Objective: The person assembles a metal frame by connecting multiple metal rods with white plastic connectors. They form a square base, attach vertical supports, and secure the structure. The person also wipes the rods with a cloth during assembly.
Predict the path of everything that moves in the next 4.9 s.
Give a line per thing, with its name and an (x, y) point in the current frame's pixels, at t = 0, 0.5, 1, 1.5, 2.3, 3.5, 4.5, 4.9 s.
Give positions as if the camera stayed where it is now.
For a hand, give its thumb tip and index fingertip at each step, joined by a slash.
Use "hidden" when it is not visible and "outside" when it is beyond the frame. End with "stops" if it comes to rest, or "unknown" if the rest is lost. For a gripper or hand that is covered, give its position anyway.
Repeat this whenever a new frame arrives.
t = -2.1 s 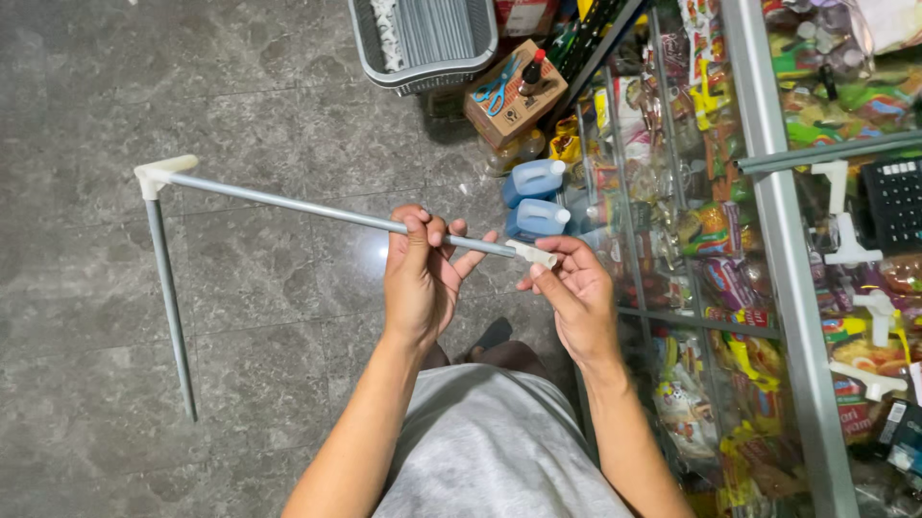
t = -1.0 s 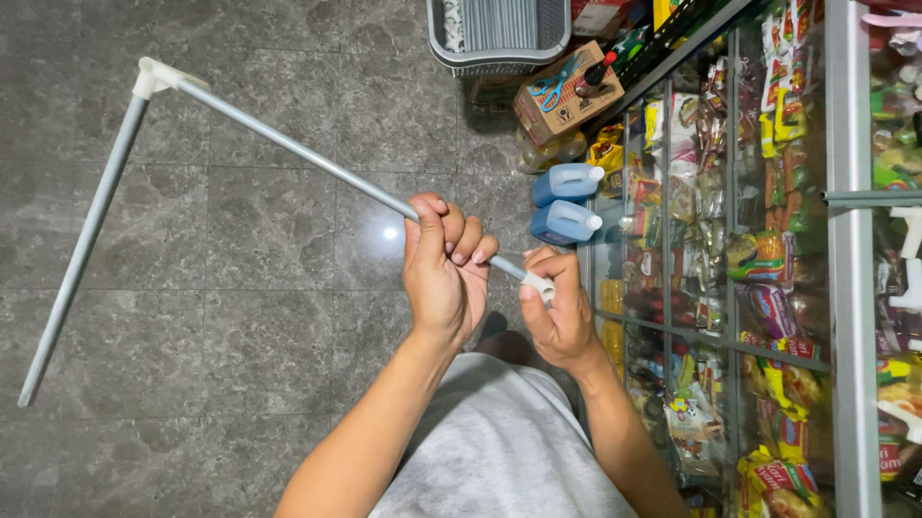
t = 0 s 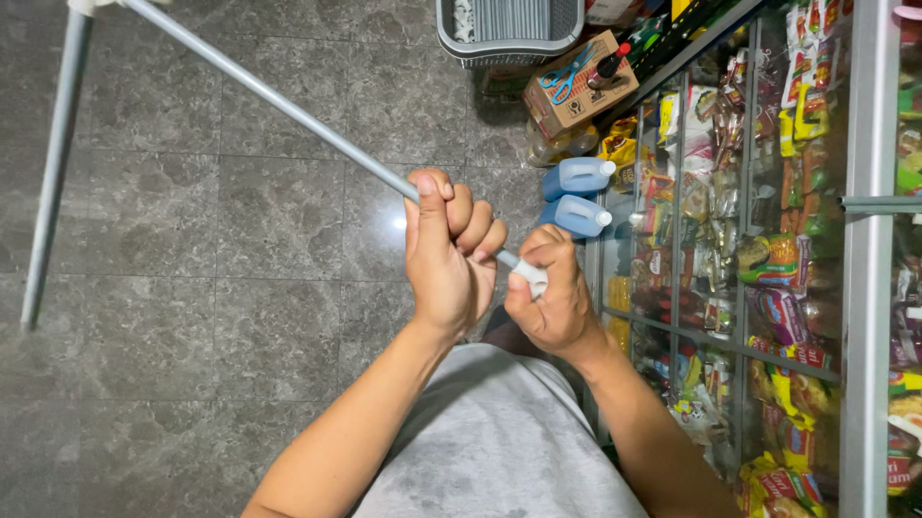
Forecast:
L-shaped metal rod frame with white joint: (324, 132) (269, 179) (261, 137) (254, 143) (388, 189) (534, 175) (503, 170) (482, 155)
cream plastic corner connector: (532, 276) (538, 299) (529, 287) (520, 275) (548, 231) (657, 194) (609, 108) (602, 99)
gray metal rod: (882, 210) (882, 210) (882, 210) (882, 210) (882, 210) (882, 210) outside (827, 178)
left hand: (417, 180)/(444, 198) (276, 188)/(346, 231) (276, 137)/(342, 206) (278, 137)/(337, 203) (395, 176)/(434, 200) (641, 208)/(666, 169) (598, 121)/(619, 75) (590, 112)/(612, 71)
right hand: (508, 274)/(530, 256) (511, 298)/(535, 280) (499, 288)/(523, 268) (493, 275)/(518, 258) (551, 236)/(540, 221) (748, 222)/(727, 211) (775, 226)/(772, 231) (729, 254)/(749, 223)

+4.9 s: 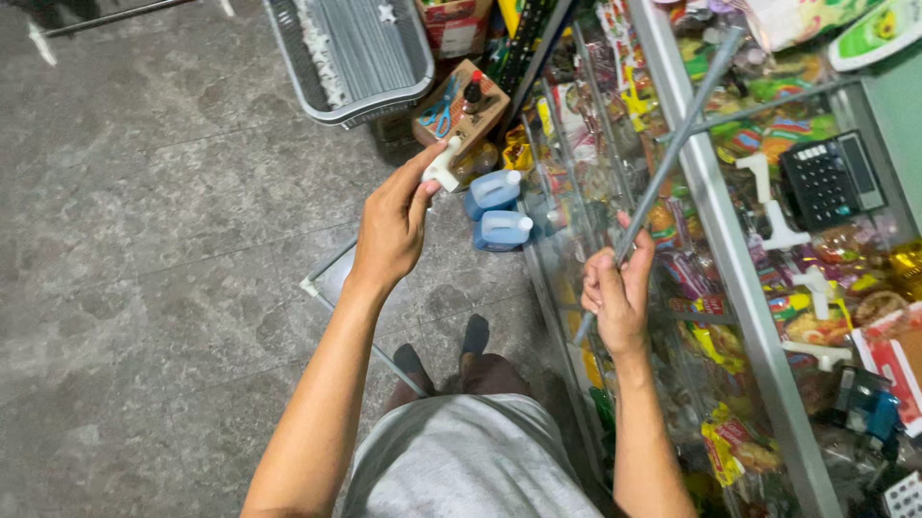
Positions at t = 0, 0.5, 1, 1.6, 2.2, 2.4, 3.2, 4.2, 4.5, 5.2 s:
L-shaped metal rod frame with white joint: (349, 246) (198, 220) (181, 303) (192, 295) (211, 281) (206, 281) (341, 71) (180, 206) (308, 82) (328, 71)
cream plastic corner connector: (442, 167) (345, 130) (307, 196) (330, 208) (367, 194) (374, 199) (494, 53) (450, 53) (436, 53) (459, 39)
gray metal rod: (658, 180) (445, 231) (427, 272) (434, 290) (443, 277) (443, 286) (542, 181) (482, 146) (495, 155) (507, 137)
left hand: (436, 181)/(442, 143) (332, 137)/(337, 106) (305, 199)/(304, 165) (325, 203)/(332, 181) (365, 197)/(362, 175) (372, 202)/(368, 178) (167, 358)/(246, 318) (233, 306)/(257, 300) (255, 302)/(276, 298) (279, 296)/(303, 295)
right hand: (608, 263)/(617, 230) (480, 304)/(475, 262) (464, 326)/(454, 287) (465, 343)/(448, 313) (457, 304)/(457, 330) (461, 306)/(457, 337) (541, 151)/(531, 179) (521, 231)/(503, 219) (529, 232)/(514, 219) (559, 244)/(555, 227)

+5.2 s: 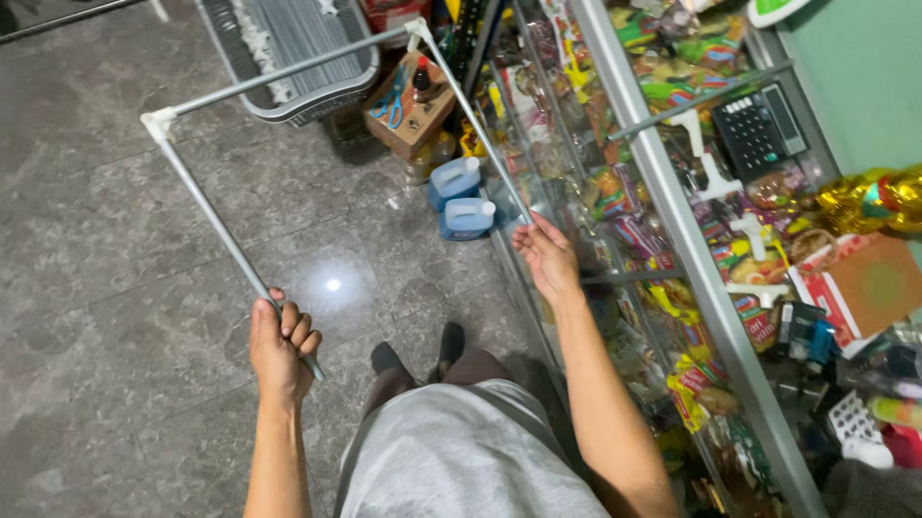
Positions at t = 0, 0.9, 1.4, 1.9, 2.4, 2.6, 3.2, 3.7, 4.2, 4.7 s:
L-shaped metal rod frame with white joint: (288, 70) (223, 57) (194, 60) (54, 155) outside outside outside outside outside outside
gray metal rod: (475, 127) (462, 69) (469, 46) (499, 43) hidden hidden hidden hidden hidden hidden
white plastic multi-way connector: (716, 180) (716, 180) (729, 182) (546, 267) (409, 351) (379, 382) (356, 419) (338, 437) (335, 434) (336, 443)
left hand: (257, 298)/(281, 296) (261, 332)/(308, 347) (280, 329)/(329, 341) (265, 351)/(317, 351) (199, 396)/(259, 384) (181, 406)/(245, 393) (172, 413)/(240, 403) (167, 415)/(237, 407) (162, 416)/(234, 407) (159, 421)/(232, 414)
right hand: (535, 228)/(530, 212) (699, 204)/(730, 190) (699, 188)/(716, 194) (554, 260)/(534, 229) (453, 312)/(438, 322) (414, 338)/(403, 344) (405, 369)/(409, 371) (381, 396)/(372, 391) (378, 402)/(371, 389) (365, 415)/(367, 399)

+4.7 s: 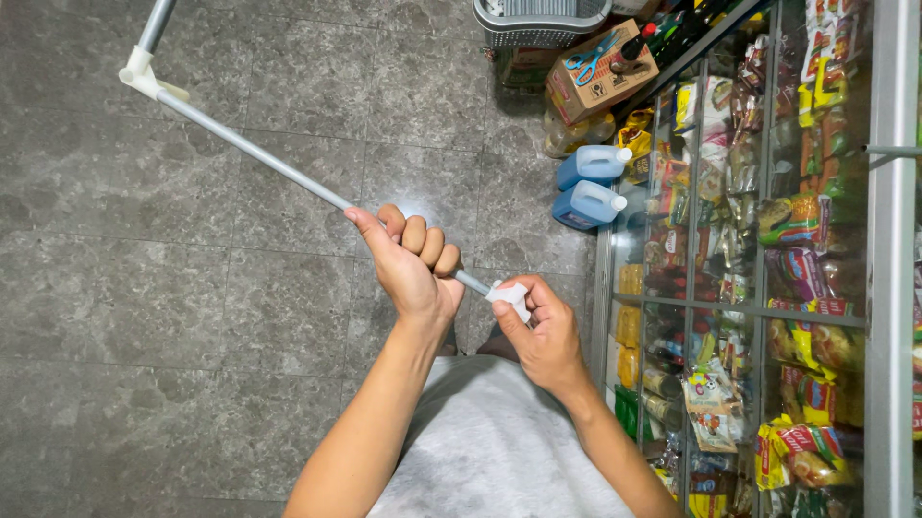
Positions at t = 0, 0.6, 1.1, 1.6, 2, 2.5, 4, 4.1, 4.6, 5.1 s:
L-shaped metal rod frame with white joint: (161, 11) outside outside outside outside outside outside outside outside outside
gray metal rod: hidden hidden outside outside outside (749, 4) (650, 52) (650, 54) (651, 50) outside
gray metal rod: (895, 150) (895, 150) (895, 150) outside outside outside (694, 104) (691, 108) (703, 134) (619, 1)
white plastic multi-way connector: (509, 298) (544, 295) (736, 263) (795, 211) (826, 198) (782, 185) (604, 131) (604, 130) (594, 151) (547, 95)
left hand: (344, 213)/(395, 241) (350, 211)/(399, 238) (437, 179)/(469, 225) (492, 189)/(518, 230) (496, 181)/(524, 215) (429, 115)/(441, 151) (475, 27)/(477, 46) (479, 29)/(481, 48) (487, 53)/(480, 37) (527, 10)/(545, 32)
right hand: (495, 304)/(498, 293) (549, 284)/(544, 292) (777, 239)/(747, 237) (833, 178)/(814, 184) (864, 164)/(857, 171) (820, 151)/(790, 137) (616, 109)/(633, 102) (619, 107)/(634, 102) (613, 139)/(614, 139) (550, 70)/(541, 73)

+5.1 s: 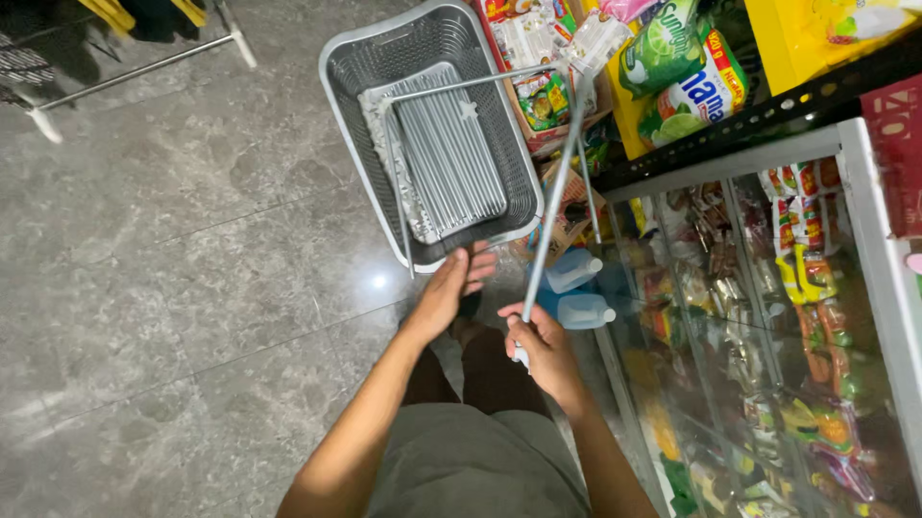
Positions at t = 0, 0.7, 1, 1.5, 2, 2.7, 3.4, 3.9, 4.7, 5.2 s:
gray metal rod: (556, 201) (458, 302) (482, 399) outside outside outside outside outside outside outside
white plastic multi-way connector: (521, 354) (540, 336) (602, 379) (754, 516) outside outside outside (792, 481) (820, 326) (849, 350)
left hand: (459, 255)/(483, 249) (399, 317)/(421, 298) (430, 374)/(434, 362) (540, 503)/(528, 473) outside outside outside outside (689, 463)/(696, 462) (736, 512)/outside
right hand: (513, 321)/(502, 316) (547, 348)/(549, 296) (626, 381)/(615, 351) (774, 493)/(765, 471) outside outside outside (825, 502)/(792, 456) (856, 502)/(848, 485) outside

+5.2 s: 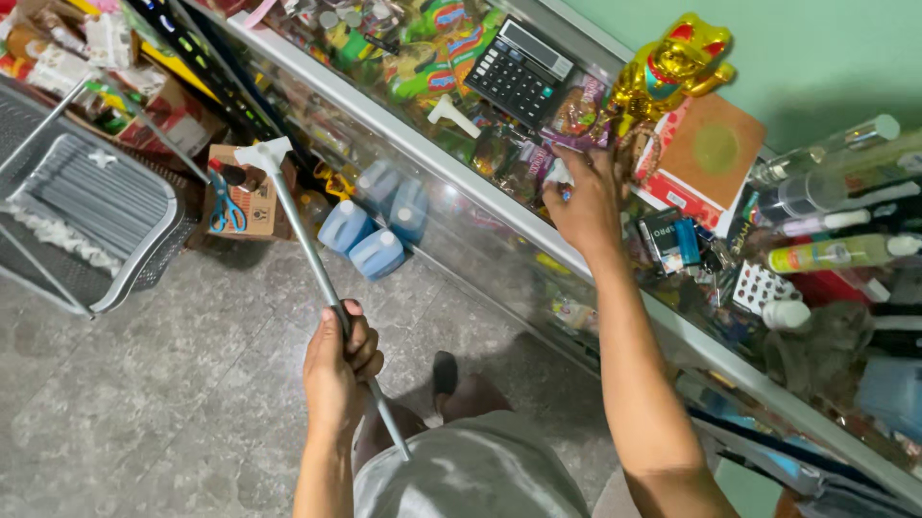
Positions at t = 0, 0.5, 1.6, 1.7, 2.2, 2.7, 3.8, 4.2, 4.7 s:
gray metal rod: (336, 307) (264, 392) outside outside outside outside (240, 369) (274, 304) (293, 237)
white plastic multi-way connector: (264, 154) (53, 383) outside outside outside outside (78, 428) (187, 384) (235, 338)
white plastic multi-way connector: (559, 174) (511, 248) (372, 422) (364, 419) (359, 421) (362, 415) (364, 324) (354, 223) (331, 149)
left hand: (323, 311)/(357, 311) (235, 398)/(268, 383) outside/(163, 516) outside outside/(162, 517) outside/(192, 502) (84, 436)/(99, 422) (170, 371)/(194, 371) (214, 335)/(237, 331)
right hand: (550, 186)/(558, 147) (498, 262)/(492, 216) (364, 422)/(342, 404) (357, 421)/(333, 399) (348, 419)/(326, 409) (352, 407)/(331, 408) (354, 336)/(346, 327) (345, 235)/(336, 219) (271, 270)/(283, 255)

